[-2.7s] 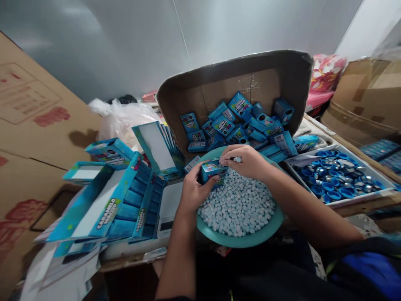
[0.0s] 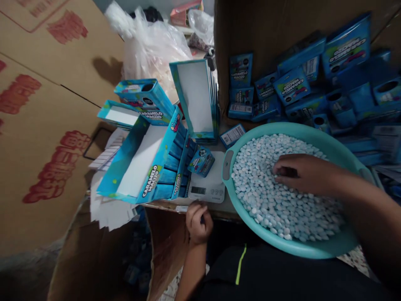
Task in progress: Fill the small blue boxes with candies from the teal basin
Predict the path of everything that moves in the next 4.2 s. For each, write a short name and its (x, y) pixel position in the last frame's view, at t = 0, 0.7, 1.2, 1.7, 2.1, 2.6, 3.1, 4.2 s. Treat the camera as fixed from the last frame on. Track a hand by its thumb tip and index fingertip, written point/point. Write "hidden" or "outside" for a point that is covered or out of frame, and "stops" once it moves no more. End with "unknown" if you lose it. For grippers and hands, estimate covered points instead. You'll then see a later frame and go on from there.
small blue candy box: (201, 162) (219, 165) (258, 131) (205, 155) (208, 161) (208, 161) (208, 161) (221, 157)
left hand: (206, 208)/(206, 207) (225, 168)/(205, 152) (257, 154)/(286, 142) (217, 160)/(197, 150) (213, 208)/(210, 214) (219, 210)/(218, 217) (211, 204)/(211, 210) (221, 160)/(222, 146)
right hand: (273, 177)/(276, 178) (286, 134)/(273, 146) (291, 128)/(279, 140) (285, 144)/(277, 155) (286, 145)/(280, 151) (270, 161)/(267, 162) (273, 153)/(271, 157) (283, 143)/(278, 147)

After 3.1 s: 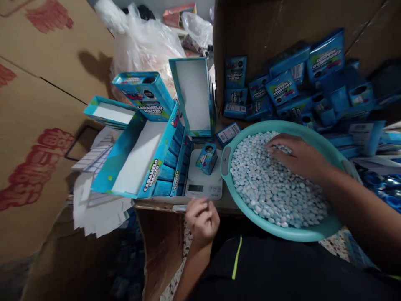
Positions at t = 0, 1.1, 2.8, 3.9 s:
small blue candy box: (207, 158) (221, 152) (205, 157) (218, 149)
left hand: (210, 200)/(211, 206) (221, 155)/(223, 140) (193, 191)/(189, 193) (225, 155)/(213, 139)
right hand: (269, 148)/(267, 153) (278, 138)/(273, 143) (276, 144)/(271, 147) (282, 142)/(275, 146)

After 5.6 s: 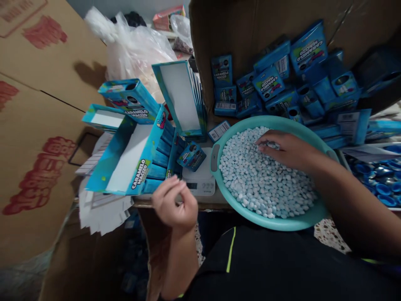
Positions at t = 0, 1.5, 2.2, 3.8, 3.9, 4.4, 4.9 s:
small blue candy box: (192, 156) (209, 143) (200, 151) (189, 158) (186, 159) (190, 158) (191, 157)
left hand: (179, 188)/(176, 185) (205, 160)/(223, 140) (204, 156)/(193, 136) (145, 189)/(132, 188) (149, 181)/(140, 182) (150, 175)/(140, 175) (150, 175)/(141, 176)
right hand: (259, 147)/(254, 146) (259, 147)/(252, 147) (262, 143)/(257, 147) (204, 163)/(185, 153) (191, 156)/(176, 153) (198, 153)/(185, 147) (230, 159)/(227, 160)

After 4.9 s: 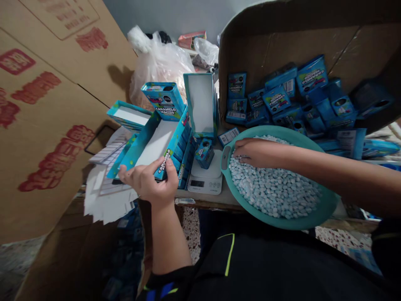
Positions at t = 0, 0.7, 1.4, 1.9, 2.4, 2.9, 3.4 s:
small blue candy box: (204, 153) (204, 153) (204, 153) (204, 153) (204, 153) (192, 131) (141, 99)
blue cardboard display tray: (155, 145) (155, 145) (152, 145) (156, 145) (152, 145) (140, 144) (137, 151)
left hand: (169, 163)/(162, 162) (170, 163)/(162, 164) (169, 165)/(162, 165) (168, 168)/(161, 168) (169, 169)/(164, 164) (163, 167)/(161, 167) (162, 167)/(161, 165)
right hand: (240, 159)/(237, 161) (233, 153)/(234, 157) (216, 140)/(211, 143) (231, 143)/(222, 147) (220, 147)/(205, 143) (197, 133)/(187, 119) (135, 99)/(139, 92)

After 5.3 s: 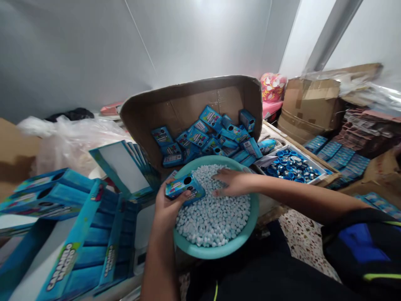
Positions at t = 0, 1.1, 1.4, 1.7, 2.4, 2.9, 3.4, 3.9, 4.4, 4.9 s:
small blue candy box: (185, 188) (191, 174) (190, 176) (192, 179) (196, 183) stops
handful of pale blue candies: hidden (211, 191) (218, 183) (205, 156) (201, 162) (201, 163) (202, 167) (200, 169) (199, 167) hidden
left hand: (190, 189)/(176, 182) (200, 181)/(192, 168) (199, 183)/(193, 171) (201, 186)/(195, 174) (203, 190)/(199, 172) (202, 190)/(199, 172) (203, 191)/(199, 173) (203, 191)/(199, 175) (203, 191)/(199, 175) (203, 190)/(198, 171)
right hand: (212, 198)/(209, 178) (210, 200)/(205, 189) (211, 192)/(210, 185) (189, 165)/(198, 158) (190, 155)/(199, 153) (192, 154)/(200, 156) (196, 146)/(198, 163) (193, 152)/(197, 161) (185, 164)/(193, 157) (183, 167)/(188, 166)

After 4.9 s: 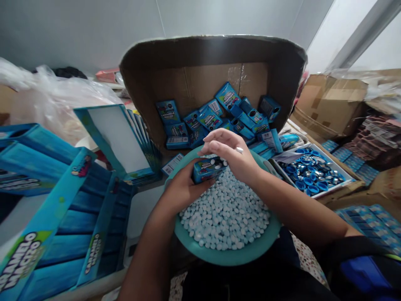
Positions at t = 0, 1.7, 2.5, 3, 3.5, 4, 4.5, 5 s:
small blue candy box: (209, 169) (210, 172) (214, 175) (205, 165) (199, 162) (195, 160) (201, 162) (205, 165)
handful of pale blue candies: hidden hidden hidden hidden hidden (220, 176) (227, 146) (220, 146)
left hand: (217, 178)/(211, 155) (218, 187)/(213, 163) (219, 190)/(217, 169) (212, 177)/(204, 159) (207, 170)/(196, 155) (206, 167)/(191, 152) (210, 174)/(199, 154) (214, 176)/(206, 156)
right hand: (206, 143)/(206, 145) (217, 167)/(219, 166) unknown

